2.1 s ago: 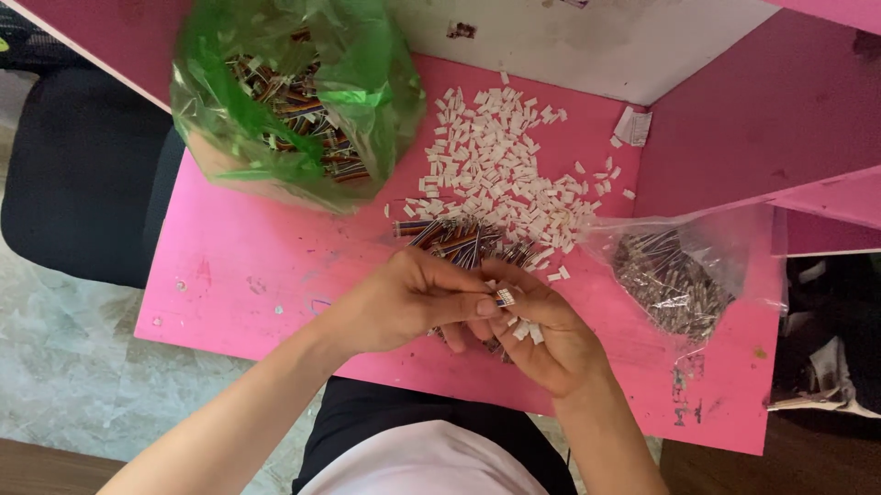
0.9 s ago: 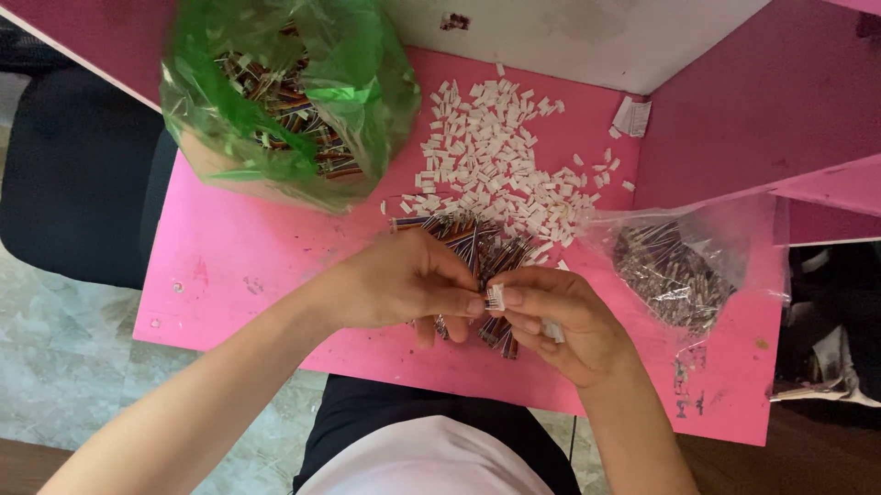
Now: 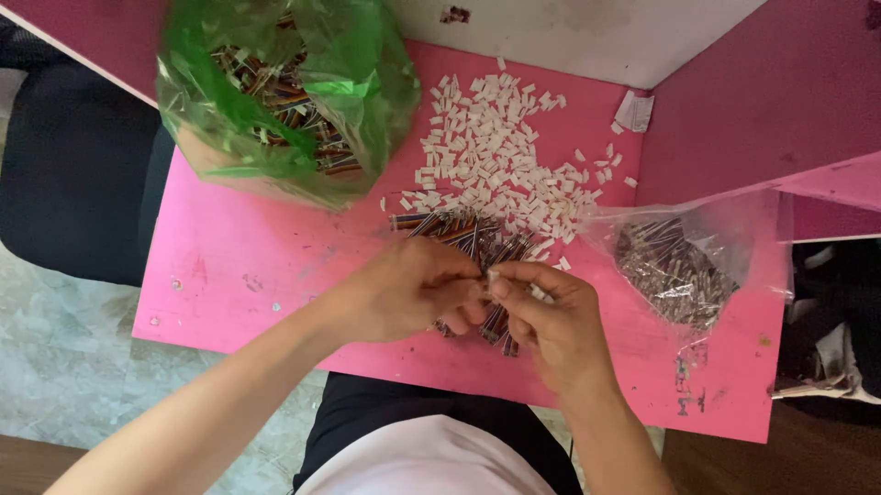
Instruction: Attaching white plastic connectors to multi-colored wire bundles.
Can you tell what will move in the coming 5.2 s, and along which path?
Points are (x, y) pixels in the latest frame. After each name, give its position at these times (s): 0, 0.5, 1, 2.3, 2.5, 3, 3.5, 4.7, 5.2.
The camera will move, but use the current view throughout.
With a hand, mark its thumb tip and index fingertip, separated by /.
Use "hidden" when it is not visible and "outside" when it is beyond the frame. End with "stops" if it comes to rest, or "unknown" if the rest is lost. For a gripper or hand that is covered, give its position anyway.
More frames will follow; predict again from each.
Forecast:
multi-colored wire bundle: (482, 281) (458, 292) (447, 292) (341, 264) stops
multi-colored wire bundle: hidden hidden hidden (506, 291) (518, 286) (488, 289) (495, 302) (483, 318) (466, 298)
handful of white plastic connectors: (540, 294) (520, 299) hidden (541, 352) (550, 352) (554, 322) (557, 291) hidden hidden
white plastic connector: (491, 279) (469, 290) (463, 289) hidden hidden hidden hidden hidden hidden
left hand: (478, 290)/(471, 306) (446, 301)/(448, 312) (444, 310)/(447, 319) (489, 263)/(503, 272) (477, 265)/(503, 283) (501, 273)/(521, 275) (509, 298)/(512, 314) (507, 299)/(516, 314) (498, 278)/(508, 292)
right hand: (498, 284)/(493, 271) (484, 294)/(478, 285) (467, 302)/(459, 298) (520, 324)/(495, 332) (531, 324)/(513, 334) (531, 309)/(516, 304) (523, 286)/(518, 282) (508, 270)/(502, 271) (512, 250)/(502, 256)

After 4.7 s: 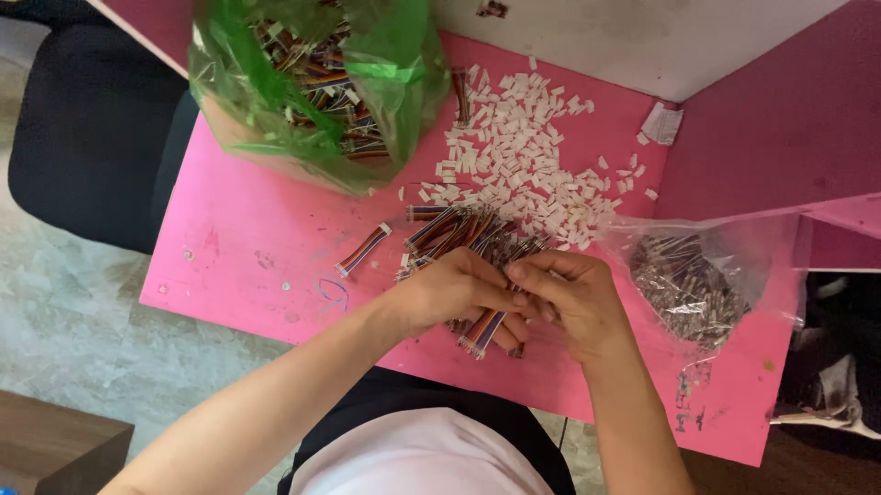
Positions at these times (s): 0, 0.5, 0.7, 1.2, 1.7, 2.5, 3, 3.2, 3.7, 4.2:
multi-colored wire bundle: (493, 316) (476, 295) (475, 294) (486, 289) (471, 302) (447, 307) stops
handful of white plastic connectors: hidden hidden hidden (553, 301) (558, 337) (566, 340) (566, 338) (568, 339) (566, 345) (566, 346)
white plastic connector: hidden hidden hidden (519, 268) (517, 291) (511, 298) stops
left hand: (520, 299)/(526, 315) (512, 278)/(519, 292) (512, 274)/(523, 285) (503, 275)/(513, 289) (501, 301)/(501, 316) (490, 309)/(485, 324) (490, 302)/(487, 318) stops
right hand: (521, 270)/(513, 271) (526, 251)/(515, 256) (525, 246)/(509, 250) (545, 274)/(515, 242) (525, 306)/(509, 300) (530, 302)/(510, 285) stops

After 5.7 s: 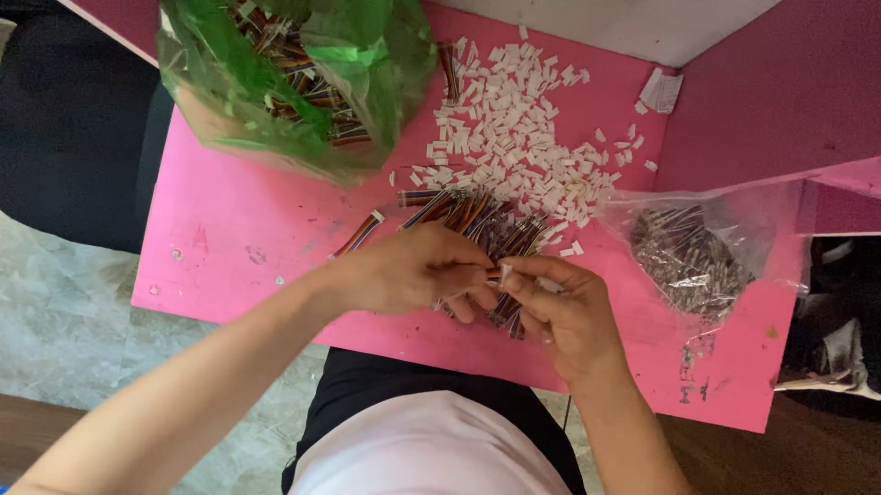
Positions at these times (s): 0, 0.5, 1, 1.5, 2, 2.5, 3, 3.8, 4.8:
multi-colored wire bundle: (489, 276) (479, 280) (477, 285) (479, 282) (482, 271) (497, 239) (495, 241) (488, 243) (352, 253)
handful of white plastic connectors: (548, 286) (540, 288) (537, 292) (532, 291) (531, 284) (548, 304) (540, 302) hidden hidden
white plastic connector: (504, 276) (496, 281) (494, 285) (493, 283) (493, 267) (511, 245) (505, 245) (497, 246) hidden
left hand: (480, 278)/(486, 290) (473, 290)/(474, 300) (475, 287)/(465, 295) (469, 285)/(469, 289) (471, 270)/(469, 274) (483, 248)/(482, 237) (478, 256)/(478, 235) (476, 258)/(481, 238) (460, 244)/(442, 243)
right hand: (514, 283)/(507, 269) (505, 289)/(499, 275) (501, 290)/(497, 274) (497, 287)/(492, 274) (494, 277)/(490, 266) (521, 252)/(513, 237) (516, 251)/(506, 236) (502, 253)/(496, 241) (497, 259)/(482, 259)

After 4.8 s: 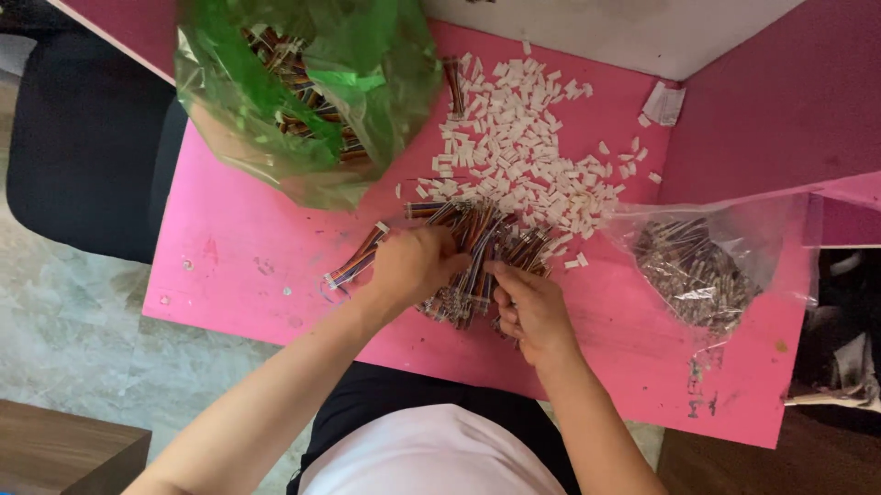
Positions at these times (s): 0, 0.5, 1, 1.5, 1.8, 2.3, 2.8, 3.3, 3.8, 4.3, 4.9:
multi-colored wire bundle: (485, 258) (499, 254) (488, 314) (477, 323) (451, 250) (475, 308) (476, 317) (442, 308) (482, 299) (485, 289) (484, 282)
handful of white plastic connectors: hidden hidden hidden hidden (541, 306) (535, 322) (530, 305) (550, 332) (546, 327) (536, 301) (537, 294)
left hand: (465, 252)/(447, 251) (490, 281)/(501, 280) (510, 290)/(519, 303) (509, 292)/(519, 304) (474, 260)/(486, 270) (485, 302)/(490, 320) (490, 313)/(490, 330) (484, 303)/(479, 322) (482, 303)/(477, 316) (482, 300)/(471, 312) (481, 292)/(472, 306)
right hand: (501, 267)/(486, 268) (488, 303)/(487, 319) (541, 264)/(516, 268) (524, 267)/(506, 269) (539, 272)/(506, 256) (515, 285)/(496, 286) (512, 306)/(493, 286) (518, 300)/(501, 284) (513, 304)/(499, 287) (495, 298)/(493, 285) (502, 291)/(496, 276)

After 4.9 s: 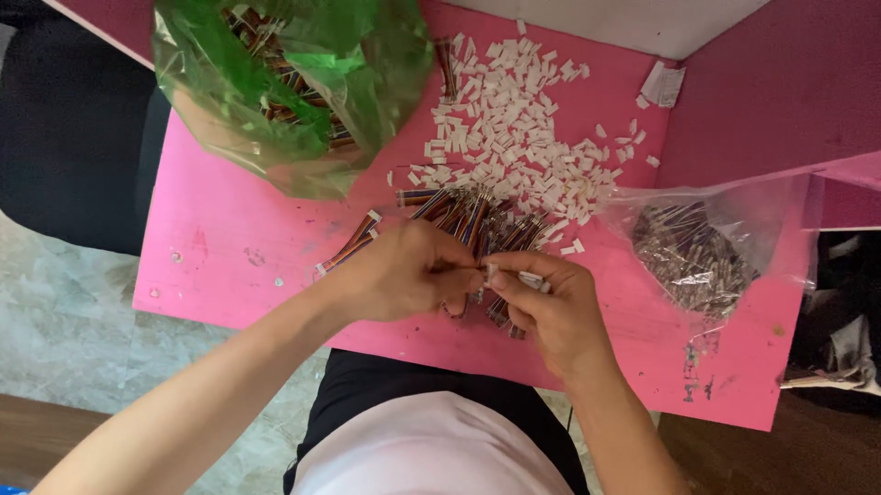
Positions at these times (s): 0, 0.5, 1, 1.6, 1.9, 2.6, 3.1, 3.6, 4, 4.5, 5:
multi-colored wire bundle: (475, 271) (466, 275) (356, 233) (344, 235) stops
multi-colored wire bundle: hidden hidden (513, 248) (496, 251) (506, 246) (503, 254) (486, 283) (495, 293) (492, 290) (487, 291) (481, 280)
handful of white plastic connectors: (533, 282) (521, 288) (522, 303) (522, 321) (531, 315) (553, 298) (542, 310) (545, 303) (548, 298) (551, 291) (535, 289)
white plastic connector: hidden hidden hidden hidden hidden (525, 251) (516, 276) (511, 287) (506, 285) (502, 290) (492, 282)
left hand: (474, 281)/(467, 295) (458, 283)/(456, 283) (377, 240)/(372, 233) (481, 253)/(497, 259) (509, 273)/(519, 269) (506, 267)/(511, 276) (498, 288)/(507, 297) (496, 299)/(496, 313) (489, 294)/(485, 307) (482, 295)/(476, 305) (473, 291)/(465, 304)
right hand: (497, 280)/(491, 264) (482, 284)/(479, 271) (519, 250)/(504, 269) (508, 280)/(488, 290) (503, 295)/(500, 307) (544, 251)/(526, 250) (525, 281)/(511, 260) (527, 288)/(510, 276) (528, 285)/(513, 270) (523, 296)/(513, 277) (498, 287)/(497, 277)

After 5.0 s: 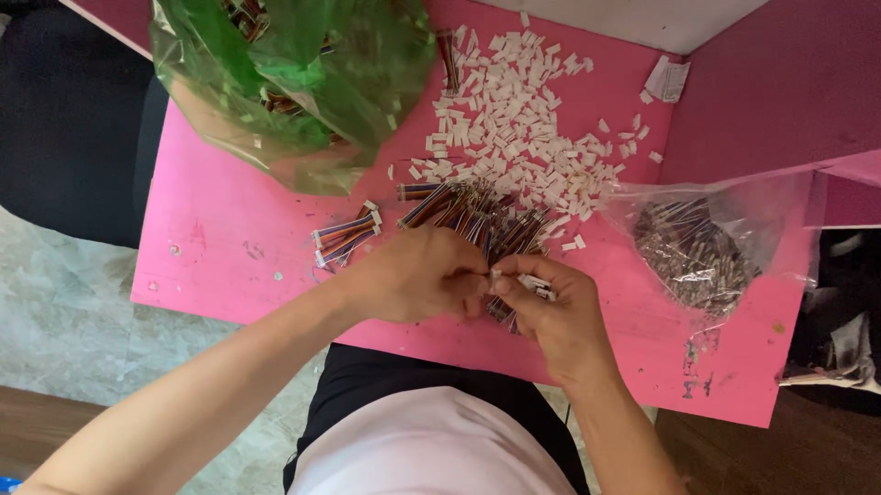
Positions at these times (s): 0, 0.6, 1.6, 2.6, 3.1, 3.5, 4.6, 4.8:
multi-colored wire bundle: (483, 278) (387, 214) (345, 242) stops
multi-colored wire bundle: hidden (517, 256) (500, 266) (472, 309) (453, 314) (445, 315) (492, 291) (447, 307)
handful of white plastic connectors: (537, 286) hidden hidden (547, 315) (538, 327) (550, 333) (556, 297) (551, 303)
white plastic connector: hidden hidden hidden (516, 292) (510, 286) (511, 298) (504, 287) (499, 299)
left hand: (475, 288)/(466, 301) (391, 228)/(400, 224) (506, 242)/(524, 249) (496, 305)/(502, 312) (493, 299)/(498, 309) (489, 311)/(489, 322) (488, 310)/(481, 314) (488, 305)/(478, 311)
right hand: (500, 284)/(499, 274) (503, 263)/(498, 280) (504, 311)/(496, 316) (533, 270)/(516, 269) (523, 289)/(495, 275) (531, 301)/(507, 292) (511, 294)/(507, 283) (507, 300)/(503, 289)

